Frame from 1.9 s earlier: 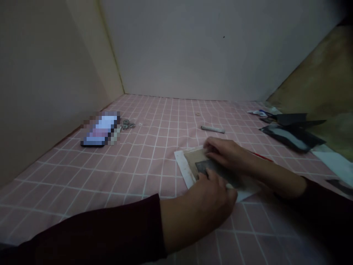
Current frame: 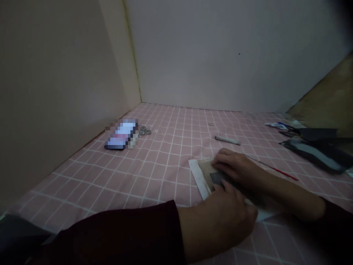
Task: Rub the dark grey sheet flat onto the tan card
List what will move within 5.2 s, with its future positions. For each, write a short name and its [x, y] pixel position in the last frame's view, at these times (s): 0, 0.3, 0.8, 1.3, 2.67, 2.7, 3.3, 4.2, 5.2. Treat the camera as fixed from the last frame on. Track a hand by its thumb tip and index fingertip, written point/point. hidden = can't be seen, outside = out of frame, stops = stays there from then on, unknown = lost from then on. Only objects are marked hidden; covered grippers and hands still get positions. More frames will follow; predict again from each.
dark grey sandpaper sheet: [225, 179] [217, 179] [218, 179] [232, 181] [237, 183] [236, 184] [220, 179] [219, 178] [234, 182]

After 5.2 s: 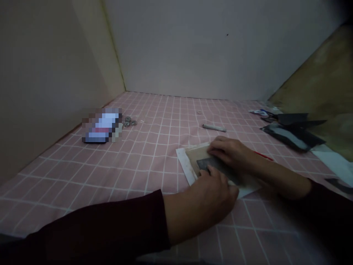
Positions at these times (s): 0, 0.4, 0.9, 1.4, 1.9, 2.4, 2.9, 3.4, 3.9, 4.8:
dark grey sandpaper sheet: [218, 166] [220, 166] [220, 166] [219, 167] [219, 167] [219, 167] [225, 169] [221, 175] [222, 178] [211, 186]
small metal ring: hidden hidden [214, 145] [223, 149] [224, 148] [225, 146] [229, 145] [225, 145] stops
left hand: [227, 194]/[224, 190] [227, 193]/[223, 190] [226, 193]/[223, 190] [224, 192]/[224, 186] [223, 192]/[224, 185] [221, 191]/[224, 185] [216, 181]/[219, 182] [211, 173]/[208, 160] [209, 164]/[210, 162] [195, 165]/[199, 170]
right hand: [209, 150]/[208, 155] [212, 150]/[211, 154] [219, 150]/[216, 149] [227, 148]/[219, 147] [225, 147]/[225, 145] [225, 146]/[223, 142] [229, 144]/[230, 143] [226, 146]/[225, 143] [225, 146]/[223, 144] [222, 145]/[223, 145]

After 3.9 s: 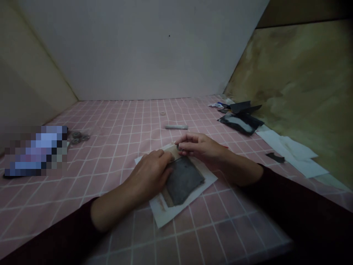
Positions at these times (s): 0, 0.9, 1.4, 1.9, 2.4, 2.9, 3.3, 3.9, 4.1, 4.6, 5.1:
dark grey sandpaper sheet: [183, 179] [171, 191] [181, 189] [183, 181] [180, 175] [166, 173] [166, 174] [159, 177] [165, 174] [158, 179] [159, 178]
left hand: [170, 168]/[172, 165] [154, 173]/[159, 176] [167, 183]/[172, 187] [170, 194]/[173, 192] [173, 195]/[174, 191] [173, 202]/[175, 189] [175, 199]/[175, 191] [174, 200]/[173, 188] [174, 201]/[174, 190] [172, 203]/[174, 184] [172, 201]/[173, 188]
right hand: [179, 147]/[178, 145] [177, 145]/[179, 145] [180, 147]/[177, 145] [179, 148]/[177, 141] [177, 148]/[176, 146] [164, 156]/[164, 156] [171, 158]/[172, 161] [168, 161]/[170, 164] [173, 159]/[175, 162] [166, 162]/[170, 167] [168, 160]/[169, 162]

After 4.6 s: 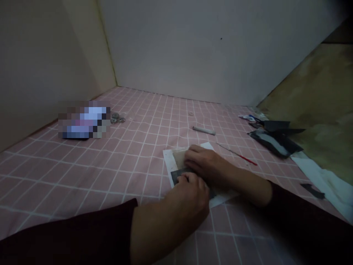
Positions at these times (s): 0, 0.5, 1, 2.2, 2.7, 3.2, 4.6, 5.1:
dark grey sandpaper sheet: [181, 174] [182, 173] [191, 173] [195, 174] [194, 189] [194, 189] [190, 173] [188, 173]
left hand: [200, 201]/[200, 184] [199, 199]/[198, 187] [199, 201]/[200, 192] [201, 199]/[198, 190] [168, 133]/[157, 129] [103, 108]/[102, 109] [197, 197]/[198, 201] [196, 198]/[197, 201]
right hand: [193, 161]/[196, 166] [195, 160]/[196, 162] [204, 160]/[208, 164] [204, 159]/[206, 164] [198, 157]/[199, 162] stops

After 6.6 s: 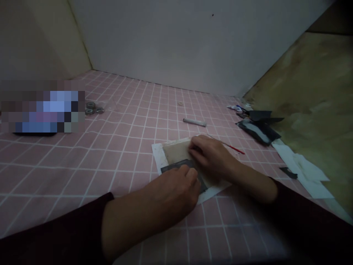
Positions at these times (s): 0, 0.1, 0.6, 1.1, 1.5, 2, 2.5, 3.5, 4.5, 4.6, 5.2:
right hand: [194, 151]/[194, 154] [192, 150]/[193, 153] [190, 156]/[193, 159] [193, 155]/[191, 157] [193, 155]/[193, 158] [189, 154]/[188, 155] [191, 154]/[190, 158] [187, 156]/[186, 159] [189, 156]/[190, 160] [188, 155]/[189, 160] [185, 154]/[186, 159]

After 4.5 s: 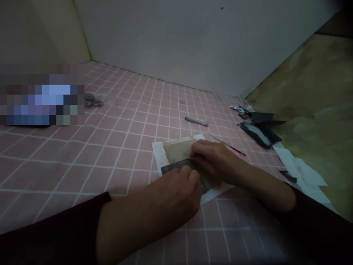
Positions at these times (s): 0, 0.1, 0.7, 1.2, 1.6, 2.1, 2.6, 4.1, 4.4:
right hand: [189, 154]/[190, 158] [188, 153]/[189, 158] [185, 152]/[186, 157] [189, 154]/[186, 159] [188, 153]/[189, 158] [187, 154]/[183, 158] [188, 152]/[186, 157] [198, 152]/[197, 155] [199, 152]/[200, 155]

